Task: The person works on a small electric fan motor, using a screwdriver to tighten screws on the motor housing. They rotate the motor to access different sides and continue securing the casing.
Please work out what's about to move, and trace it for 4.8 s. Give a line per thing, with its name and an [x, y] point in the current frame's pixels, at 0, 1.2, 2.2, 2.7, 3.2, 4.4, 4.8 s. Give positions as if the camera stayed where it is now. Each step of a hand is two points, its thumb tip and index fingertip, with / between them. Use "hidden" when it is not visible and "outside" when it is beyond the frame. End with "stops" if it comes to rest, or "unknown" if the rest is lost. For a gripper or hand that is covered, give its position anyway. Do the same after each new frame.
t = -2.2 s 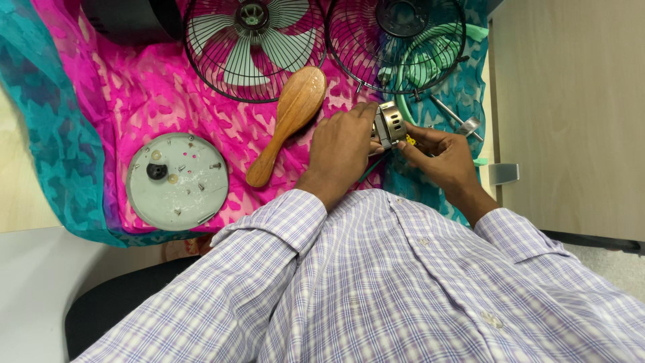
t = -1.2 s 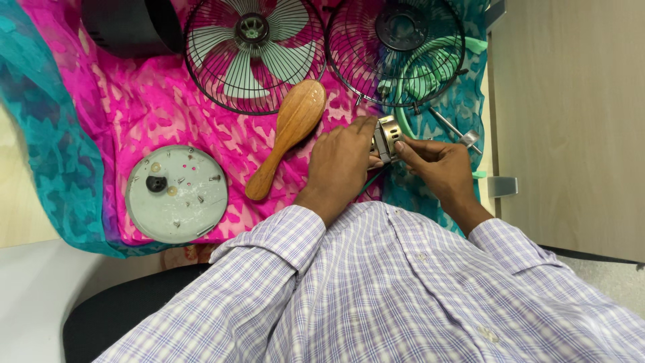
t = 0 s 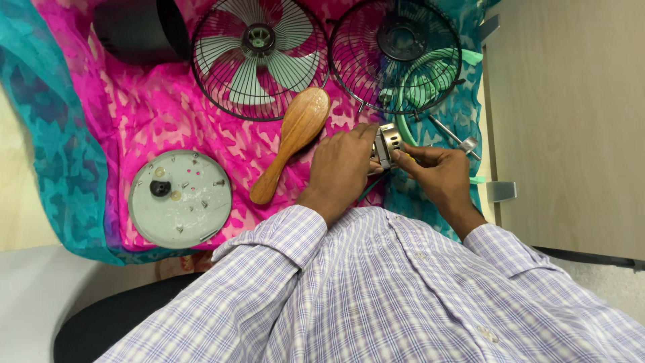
right hand: [397, 156]/[403, 146] [395, 173]/[401, 150] [395, 172]/[402, 152] [394, 167]/[403, 147] stops

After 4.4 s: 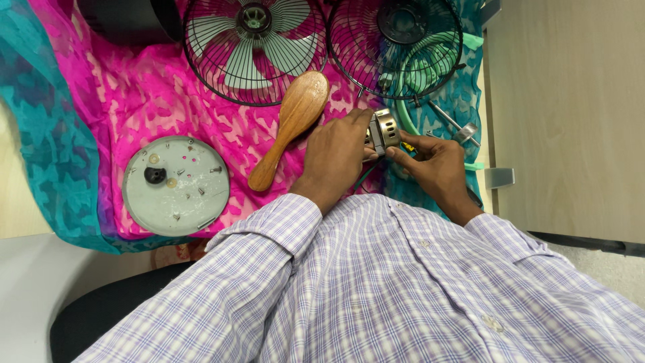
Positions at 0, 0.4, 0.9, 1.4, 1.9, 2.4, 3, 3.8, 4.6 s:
right hand: [391, 153]/[400, 134] [389, 155]/[397, 133] [391, 155]/[398, 134] [391, 155]/[399, 133] [391, 151]/[398, 142] [392, 146]/[396, 144] [392, 153]/[398, 144] [393, 158]/[409, 116] [389, 143]/[390, 136]

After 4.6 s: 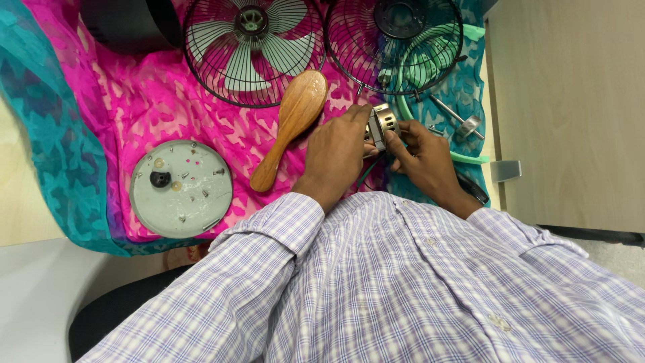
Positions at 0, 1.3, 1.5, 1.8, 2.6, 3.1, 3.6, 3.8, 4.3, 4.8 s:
right hand: [389, 139]/[390, 131] [387, 142]/[392, 105] [387, 134]/[392, 105] [391, 146]/[392, 103] [387, 140]/[382, 104] [386, 139]/[385, 108] [385, 143]/[387, 107] [383, 143]/[386, 111] [404, 130]/[396, 105] [389, 150]/[394, 140]

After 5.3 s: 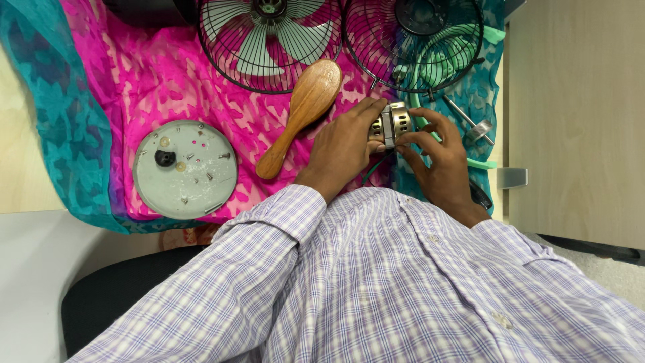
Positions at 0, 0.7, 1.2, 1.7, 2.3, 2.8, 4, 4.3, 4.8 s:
small metal fan motor: [388, 125] [389, 125] [389, 126] [389, 126] [390, 124] [390, 124] [396, 132] [381, 125] [389, 110]
left hand: [385, 149]/[384, 102] [385, 148]/[384, 102] [383, 147]/[385, 102] [383, 148]/[385, 102] [382, 148]/[383, 102] [385, 147]/[383, 95] [400, 142]/[390, 122] [388, 132]/[354, 112] [383, 115]/[365, 94]
right hand: [397, 151]/[400, 142] [398, 150]/[411, 115] [396, 146]/[409, 114] [397, 147]/[410, 119] [400, 144]/[407, 120] [424, 128]/[406, 123] [416, 129]/[397, 130] [444, 125]/[434, 127] [450, 138]/[446, 132]

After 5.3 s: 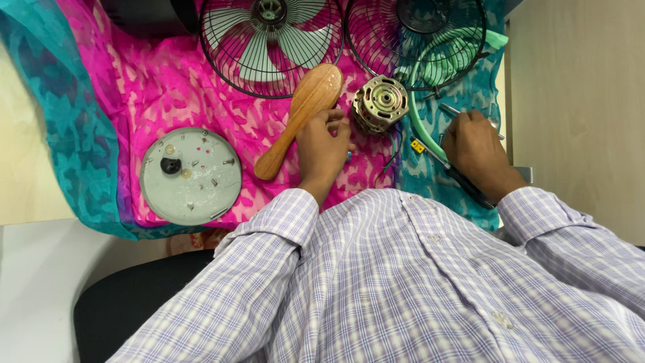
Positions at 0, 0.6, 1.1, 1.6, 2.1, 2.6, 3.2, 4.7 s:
small metal fan motor: [380, 105] [387, 111] [391, 122] [391, 121] [390, 121] [387, 117] [389, 121] [389, 128]
small metal screw: hidden [444, 140] [413, 146] [407, 144] [406, 143] [411, 141] [417, 132] [408, 141]
left hand: [345, 121]/[342, 114] [371, 119]/[366, 96] [395, 120]/[376, 93] [394, 114]/[367, 102] [394, 114]/[368, 102] [388, 107]/[371, 101] [372, 116]/[382, 126] [386, 151]/[383, 96]
right hand: [450, 135]/[456, 132] [450, 136]/[450, 129] [422, 151]/[412, 151] [409, 144]/[409, 145] [407, 144]/[409, 144] [414, 142]/[409, 147] [417, 136]/[412, 135] [415, 143]/[413, 141]

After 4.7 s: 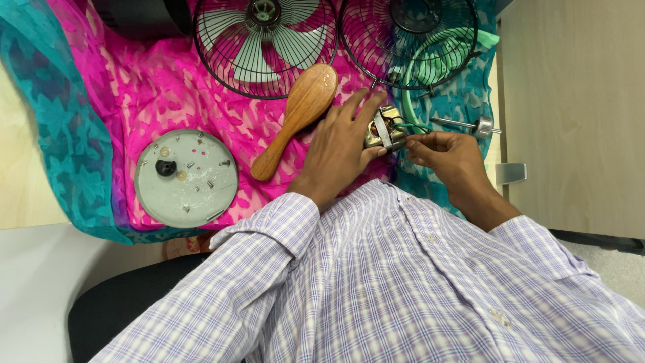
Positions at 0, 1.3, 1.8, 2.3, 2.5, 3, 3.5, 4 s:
left hand: [381, 153]/[377, 98] [382, 154]/[397, 102] stops

